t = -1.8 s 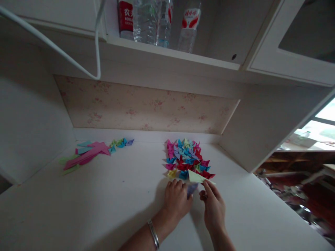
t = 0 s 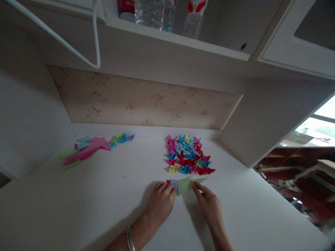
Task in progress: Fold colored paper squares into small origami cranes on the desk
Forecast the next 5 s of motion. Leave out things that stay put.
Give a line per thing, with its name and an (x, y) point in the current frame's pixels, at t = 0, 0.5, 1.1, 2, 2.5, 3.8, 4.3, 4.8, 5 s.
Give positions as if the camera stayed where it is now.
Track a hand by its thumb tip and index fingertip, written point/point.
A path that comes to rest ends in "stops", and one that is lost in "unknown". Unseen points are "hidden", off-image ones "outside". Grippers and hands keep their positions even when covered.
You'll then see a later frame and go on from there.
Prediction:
light green folded paper plane: (186, 185) (185, 186) (184, 185) (185, 185) (179, 180) stops
pink folded paper plane: (96, 145) (96, 145) (96, 145) (96, 145) (96, 145) (90, 144) (89, 145) (88, 143) (99, 153)
left hand: (173, 194)/(175, 196) (176, 196)/(177, 199) (176, 197)/(178, 198) (130, 185)/(133, 186) (131, 192)/(135, 195) unknown
right hand: (194, 186)/(193, 184) (193, 187)/(190, 184) (193, 187)/(189, 185) (190, 191)/(188, 186) (188, 189)/(184, 183) (86, 161)/(88, 157) (80, 162)/(81, 159) (89, 152)/(83, 153) (104, 154)/(103, 151)

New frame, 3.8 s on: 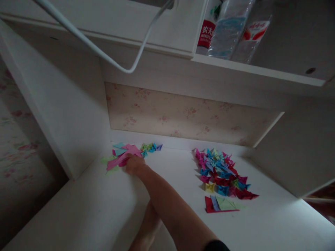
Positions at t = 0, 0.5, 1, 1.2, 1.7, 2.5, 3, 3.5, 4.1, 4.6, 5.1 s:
pink folded paper plane: (130, 152) (128, 153) (135, 153) (147, 165) (188, 192) (198, 196) (226, 206) (238, 207) (234, 206) (235, 207) (231, 205)
right hand: (127, 169)/(127, 164) (121, 170)/(120, 166) (135, 162)/(130, 162) (151, 166)/(149, 162) (199, 187)/(199, 185) (206, 196)/(204, 199) (236, 205)/(234, 202) (246, 206)/(245, 211) (238, 208)/(243, 217) (241, 206)/(244, 214) (236, 204)/(238, 214)

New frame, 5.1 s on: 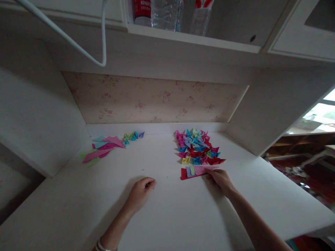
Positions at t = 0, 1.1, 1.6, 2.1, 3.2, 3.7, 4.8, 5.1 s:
pink folded paper plane: (117, 142) (117, 142) (117, 139) (119, 141) (175, 160) (166, 154) (157, 172) (156, 170)
left hand: (155, 181)/(156, 187) (125, 148)/(124, 152) (129, 142)/(127, 146) (128, 145)/(126, 146) (165, 173)/(166, 181) (163, 172)/(162, 173) (149, 166)/(148, 165) (151, 167)/(149, 163)
right hand: (205, 168)/(207, 176) (159, 179)/(160, 188) (159, 179)/(161, 188) (159, 180)/(160, 189) (172, 168)/(171, 175) (171, 168)/(165, 168) (172, 172)/(170, 170) (175, 168)/(176, 165)

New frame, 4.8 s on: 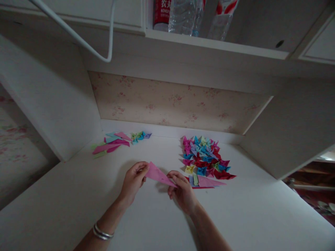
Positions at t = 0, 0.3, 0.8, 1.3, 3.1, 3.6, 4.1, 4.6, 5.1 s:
pink folded paper plane: (158, 174) (157, 172) (160, 175) (163, 177) (216, 185) (215, 184) (212, 183) stops
left hand: (150, 167)/(149, 165) (152, 168)/(150, 164) (155, 172)/(156, 172) (157, 173)/(158, 174) (210, 179)/(210, 179) (208, 176)/(206, 179) (209, 168)/(202, 176) (153, 167)/(150, 177) (142, 176)/(136, 186)
right hand: (173, 178)/(170, 175) (176, 174)/(178, 171) (178, 171)/(180, 171) (175, 172)/(178, 171) unknown

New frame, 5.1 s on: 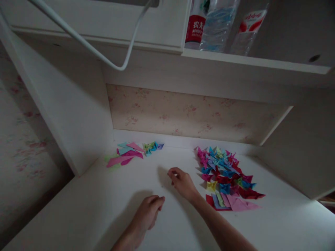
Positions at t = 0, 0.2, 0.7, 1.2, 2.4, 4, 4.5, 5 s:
light blue origami crane: (148, 153) (148, 153) (146, 152) (158, 167) (173, 201) hidden (259, 181) (259, 181)
left hand: (166, 196)/(160, 208) (165, 195)/(160, 207) (166, 198)/(162, 209) (162, 188)/(159, 199) (172, 199)/(169, 202) (172, 202)/(170, 206) stops
right hand: (170, 173)/(167, 175) (152, 163)/(151, 158) (148, 154)/(147, 151) (163, 172)/(160, 170) (187, 198)/(184, 195) unknown

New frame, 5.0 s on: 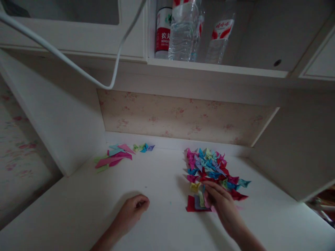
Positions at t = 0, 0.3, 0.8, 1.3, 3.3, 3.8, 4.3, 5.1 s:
light green origami crane: (136, 148) (136, 148) (137, 147) (139, 153) (247, 191) stops
left hand: (150, 201)/(149, 207) (145, 179)/(147, 181) (139, 151)/(137, 149) (137, 153)/(138, 155) (213, 174)/(211, 181) (145, 186)/(137, 196) (146, 187)/(138, 195) (150, 188)/(143, 201)
right hand: (206, 185)/(202, 184) (164, 199)/(161, 202) (165, 200)/(160, 205) (165, 204)/(161, 205) (167, 216)/(160, 219) (158, 197)/(154, 199) (155, 157)/(156, 155) (151, 155)/(151, 152)

